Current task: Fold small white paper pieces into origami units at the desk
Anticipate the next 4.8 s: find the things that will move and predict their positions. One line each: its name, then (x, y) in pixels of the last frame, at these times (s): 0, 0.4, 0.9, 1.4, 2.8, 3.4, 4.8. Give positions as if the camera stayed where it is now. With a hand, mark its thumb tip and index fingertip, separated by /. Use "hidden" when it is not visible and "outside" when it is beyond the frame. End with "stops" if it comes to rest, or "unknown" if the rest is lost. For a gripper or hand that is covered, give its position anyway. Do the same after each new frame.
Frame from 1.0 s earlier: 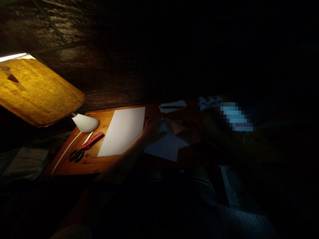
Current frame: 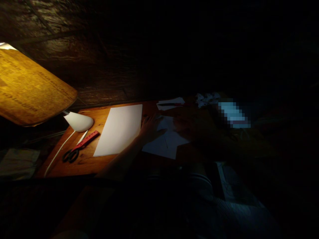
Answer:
left hand: (166, 130)/(163, 118) (166, 129)/(164, 118) (165, 129)/(163, 118) (165, 129)/(163, 118) (166, 129)/(164, 118) (165, 130)/(169, 122) (173, 142)/(175, 133)
right hand: (178, 131)/(171, 121) (195, 137)/(189, 129) (192, 135)/(188, 128) (191, 137)/(185, 128) (193, 134)/(189, 131) (194, 134)/(192, 131) (189, 140)/(192, 132)

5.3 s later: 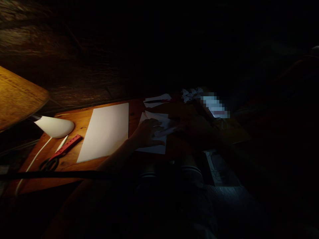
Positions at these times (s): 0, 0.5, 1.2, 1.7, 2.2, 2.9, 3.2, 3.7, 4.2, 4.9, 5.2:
left hand: (162, 142)/(163, 130) (158, 129)/(162, 124) (159, 129)/(159, 125) (158, 128)/(157, 127) (158, 129)/(165, 124) (157, 130)/(164, 129) (158, 131)/(164, 129) (158, 132)/(157, 132) (149, 133)/(150, 135) (145, 128)/(150, 112) (146, 124)/(153, 118)
right hand: (178, 128)/(180, 127) (180, 128)/(179, 125) (177, 119)/(179, 121) (176, 120)/(178, 121) (175, 119)/(175, 115) (167, 125)/(175, 112) (167, 124)/(174, 112) (175, 121)/(177, 106) (178, 122)/(176, 112) (183, 122)/(179, 121) (182, 122)/(179, 122)

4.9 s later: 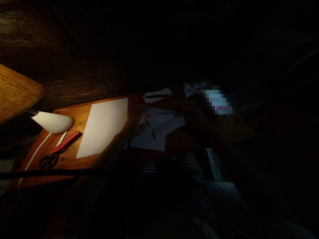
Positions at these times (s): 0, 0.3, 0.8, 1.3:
partly folded white paper: (161, 122) (161, 122) (158, 128) (145, 111)
left hand: (145, 124)/(150, 108) (146, 121)/(152, 114) (139, 114)/(138, 114) (134, 109)/(129, 110)

